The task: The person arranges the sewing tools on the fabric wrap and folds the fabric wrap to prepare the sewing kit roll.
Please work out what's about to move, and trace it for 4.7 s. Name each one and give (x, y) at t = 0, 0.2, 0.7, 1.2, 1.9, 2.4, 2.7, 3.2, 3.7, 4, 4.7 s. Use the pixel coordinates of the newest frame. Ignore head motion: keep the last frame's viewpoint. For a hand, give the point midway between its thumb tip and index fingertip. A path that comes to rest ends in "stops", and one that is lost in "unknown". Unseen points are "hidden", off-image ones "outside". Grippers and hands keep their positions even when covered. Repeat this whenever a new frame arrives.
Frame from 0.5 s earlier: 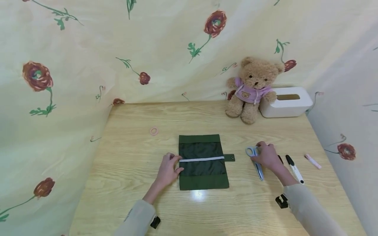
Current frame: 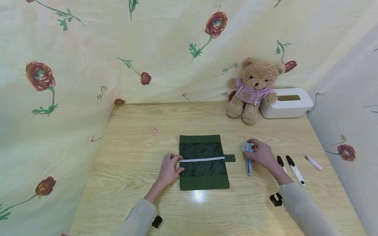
light blue scissors: (248, 156) (237, 152) (211, 145) (190, 140) (184, 148) (184, 152) (184, 154) (184, 157) stops
left hand: (190, 164) (189, 164) (189, 164) (188, 163) (188, 163) (189, 170) (189, 179) (189, 178) (189, 178) (189, 177) (192, 164)
right hand: (253, 147) (241, 142) (216, 135) (196, 131) (190, 138) (190, 143) (189, 145) (189, 148) (191, 150) (192, 150) (288, 154)

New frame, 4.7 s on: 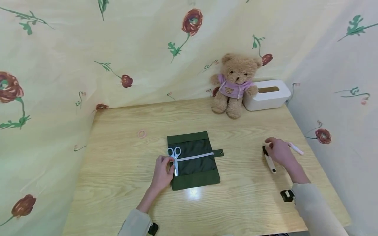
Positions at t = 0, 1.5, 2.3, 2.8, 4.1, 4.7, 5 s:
white thread snips with black cap: (269, 159) (247, 156) (204, 146) (188, 144) (182, 148) (183, 154) (183, 158)
right hand: (271, 144) (249, 145) (210, 135) (195, 133) (187, 138) (187, 144) (188, 149)

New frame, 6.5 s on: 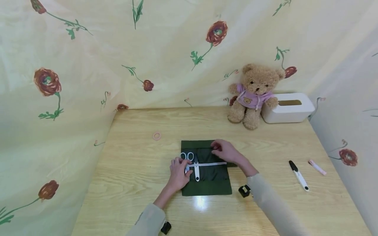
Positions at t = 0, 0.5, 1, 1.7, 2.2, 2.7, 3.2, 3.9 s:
white thread snips with black cap: (299, 175) (299, 175) (299, 175) (298, 175) (295, 176) (284, 171) (258, 161) (228, 153)
left hand: (198, 167) (199, 165) (201, 165) (205, 166) (208, 166) stops
right hand: (219, 149) (278, 151) (303, 165) (302, 168) (298, 168) (289, 164) (263, 152) (235, 144)

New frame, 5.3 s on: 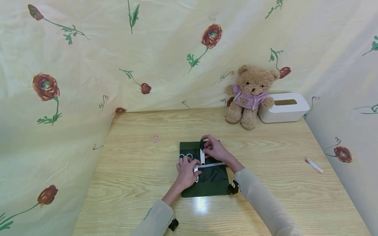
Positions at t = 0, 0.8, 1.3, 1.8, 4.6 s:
white thread snips with black cap: (202, 153) (202, 160) (203, 165) (203, 167) (204, 169)
right hand: (208, 145) (207, 151) (208, 155) (208, 157) (311, 163)

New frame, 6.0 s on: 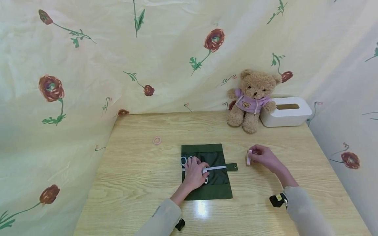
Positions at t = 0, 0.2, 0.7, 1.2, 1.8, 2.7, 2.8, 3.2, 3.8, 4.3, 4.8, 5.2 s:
light blue scissors: (187, 163) (187, 163) (187, 163) (187, 163) (187, 163) (187, 163) (187, 163) (187, 163) (187, 163) (187, 163) (198, 178) (203, 184)
small pink marking pen: (249, 157) (240, 157) (225, 156) (214, 158) (211, 160) (211, 166) (211, 166) (211, 169) (211, 169) (211, 169) (211, 167) (210, 163)
left hand: (215, 170) (215, 171) (215, 171) (215, 170) (215, 171) (215, 171) (215, 171) (215, 170) (213, 163) (216, 154) (210, 153) (201, 156)
right hand: (254, 153) (246, 153) (231, 153) (221, 153) (216, 156) (216, 161) (216, 161) (217, 163) (220, 170) (210, 200) (216, 203) (227, 194)

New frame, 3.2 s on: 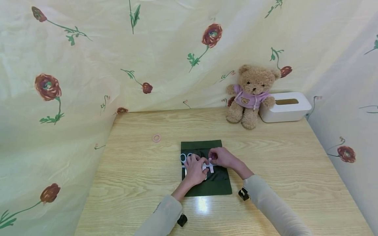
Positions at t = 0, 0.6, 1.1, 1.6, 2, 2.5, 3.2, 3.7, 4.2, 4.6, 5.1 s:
light blue scissors: (185, 160) (185, 160) (185, 160) (195, 176) (200, 181) (206, 185) (214, 187) (214, 187) (214, 186) (211, 174) (200, 162)
white thread snips with black cap: hidden hidden (197, 172) (198, 172) (202, 173) (206, 175) (209, 175) (208, 175) (208, 175) hidden hidden
small pink marking pen: (211, 165) (211, 165) (211, 165) (211, 164) (210, 160) (206, 159) stops
left hand: (214, 167) (212, 160) (215, 151) (209, 150) (200, 153) (195, 161) (195, 179) (195, 181) (193, 178) (189, 169) (188, 160)
right hand: (216, 160) (219, 166) (210, 197) (216, 199) (226, 190) (232, 182) (237, 177) (236, 180) (236, 178) (237, 170) (234, 163)

